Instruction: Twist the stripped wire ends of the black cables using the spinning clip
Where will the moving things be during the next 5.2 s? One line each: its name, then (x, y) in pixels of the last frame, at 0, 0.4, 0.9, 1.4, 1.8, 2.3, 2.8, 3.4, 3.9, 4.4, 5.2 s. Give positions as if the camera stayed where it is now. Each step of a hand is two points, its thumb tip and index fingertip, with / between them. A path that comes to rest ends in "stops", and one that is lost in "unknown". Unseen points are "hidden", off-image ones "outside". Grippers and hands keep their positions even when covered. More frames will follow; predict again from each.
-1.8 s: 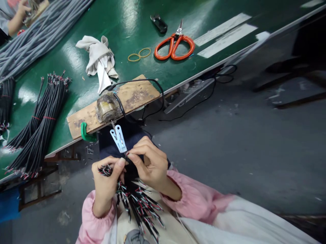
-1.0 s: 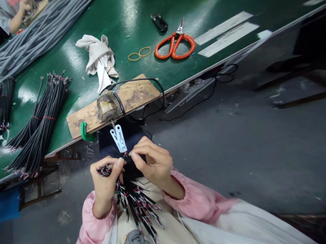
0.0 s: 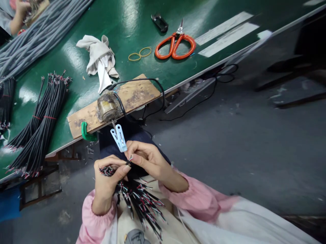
bundle of black cables with stripped ends: (131, 192) (132, 178) (132, 180) (129, 195) (123, 204) (124, 187) (120, 185) (124, 196) (127, 185) (129, 181) (128, 186)
left hand: (135, 165)/(129, 167) (129, 160)/(122, 161) (130, 160)/(126, 163) (119, 165)/(125, 173) (123, 169)/(128, 183) (131, 172)/(128, 173) (126, 168)/(127, 168) (133, 172)/(130, 173) (120, 158)/(120, 159) (126, 156)/(126, 161) (134, 173)/(126, 178)
right hand: (128, 155)/(129, 162) (115, 125)/(113, 141) (127, 132)/(120, 147) (126, 172)/(127, 183) (123, 164)/(113, 164) (124, 165)/(125, 169) (127, 166)/(127, 170) (129, 161)/(133, 167) (115, 125)/(109, 145) (124, 128)/(119, 145) (127, 168)/(124, 164)

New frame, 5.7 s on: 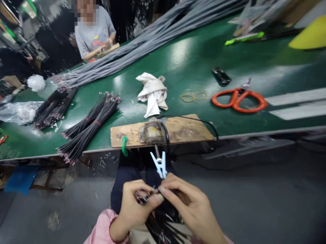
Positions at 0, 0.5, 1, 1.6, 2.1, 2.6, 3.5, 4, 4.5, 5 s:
bundle of black cables with stripped ends: (158, 217) (159, 224) (161, 226) (165, 219) (162, 217) (160, 211) (158, 223) stops
left hand: (165, 193)/(157, 197) (158, 187)/(153, 195) (163, 192)/(155, 202) (163, 183)/(157, 193) (166, 188)/(164, 191) (163, 178)/(160, 184) (169, 190)/(158, 198) (158, 183)/(157, 178) (158, 183)/(156, 178) (161, 188)/(163, 193)
right hand: (156, 184)/(157, 194) (160, 180)/(154, 182) (161, 188)/(154, 191) (165, 179)/(159, 184) (167, 161)/(161, 171) (166, 146)/(152, 166) (165, 179)/(156, 184) (164, 185)/(158, 185) (168, 184)/(158, 184) (165, 182)/(155, 181)

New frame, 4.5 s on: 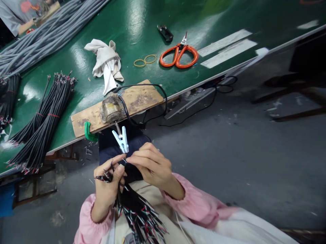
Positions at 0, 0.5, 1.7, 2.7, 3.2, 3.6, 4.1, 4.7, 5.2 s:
bundle of black cables with stripped ends: (130, 199) (131, 197) (134, 192) (125, 196) (129, 183) (129, 183) (129, 197) (138, 199) (133, 190)
left hand: (125, 162)/(126, 156) (127, 166)/(132, 167) (135, 167)/(131, 167) (134, 168)/(130, 176) (127, 157)/(127, 159) (128, 157)/(127, 161) (137, 160)/(135, 180) (149, 170)/(133, 175) (131, 162)/(129, 165)
right hand: (133, 159)/(125, 163) (130, 158)/(124, 160) (127, 146)/(126, 151) (131, 162)/(126, 166) (120, 127)/(115, 143) (124, 123)/(123, 143) (125, 156)/(128, 162) (123, 172)/(126, 172) (127, 159)/(128, 163)

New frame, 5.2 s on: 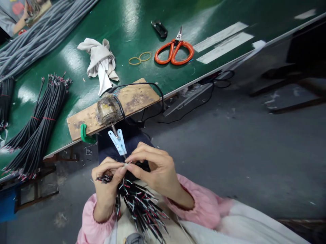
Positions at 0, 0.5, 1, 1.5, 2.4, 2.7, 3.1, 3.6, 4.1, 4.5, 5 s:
bundle of black cables with stripped ends: (131, 193) (134, 193) (132, 195) (130, 191) (129, 197) (135, 198) (133, 193) (132, 193) (130, 186) (130, 183) (127, 204)
left hand: (129, 164)/(128, 168) (137, 169)/(133, 171) (128, 160)/(131, 173) (130, 168)/(127, 169) (133, 163)/(132, 178) (143, 171)/(129, 172) (128, 164)/(125, 171) (130, 164)/(127, 171) (128, 163)/(123, 165) (126, 159)/(124, 160) (138, 166)/(133, 183)
right hand: (124, 162)/(125, 166) (131, 160)/(132, 166) (134, 162)/(129, 168) (123, 131)/(118, 146) (119, 156)/(123, 161) (119, 163)/(119, 168) (125, 155)/(124, 163) (124, 158)/(125, 164) (109, 134)/(114, 147) (122, 126)/(116, 148) (123, 160)/(126, 165)

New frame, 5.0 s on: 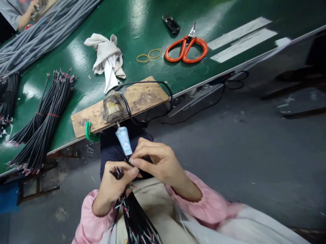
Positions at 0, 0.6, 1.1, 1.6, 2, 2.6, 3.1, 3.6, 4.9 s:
bundle of black cables with stripped ends: (130, 205) (132, 202) (134, 198) (134, 197) (132, 197) (129, 198) (127, 197) (128, 198) (122, 201)
left hand: (143, 167)/(136, 183) (136, 165)/(132, 179) (131, 162)/(129, 168) (134, 163)/(127, 173) (132, 162)/(125, 173) (135, 165)/(129, 176) (130, 165)/(128, 174) (127, 163)/(126, 172) (135, 174)/(132, 176)
right hand: (127, 160)/(129, 165) (128, 154)/(128, 161) (130, 154)/(135, 165) (128, 156)/(127, 158) (132, 161)/(131, 167) (129, 156)/(130, 164) (129, 157)/(125, 163) (130, 155)/(126, 162) (133, 168)/(134, 173)

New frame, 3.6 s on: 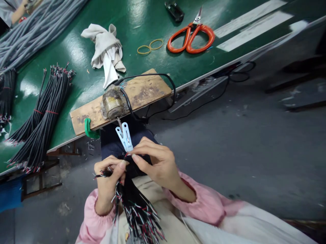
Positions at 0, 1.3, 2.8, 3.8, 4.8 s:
bundle of black cables with stripped ends: (129, 195) (124, 198) (135, 199) (131, 192) (130, 184)
left hand: (128, 160)/(128, 169) (136, 170)/(133, 172) (150, 169)/(132, 172) (135, 164)/(130, 166) (131, 156)/(129, 158)
right hand: (131, 152)/(127, 159) (134, 165)/(136, 170) (124, 158)/(127, 166) (127, 144)/(127, 149) (118, 125)/(117, 140)

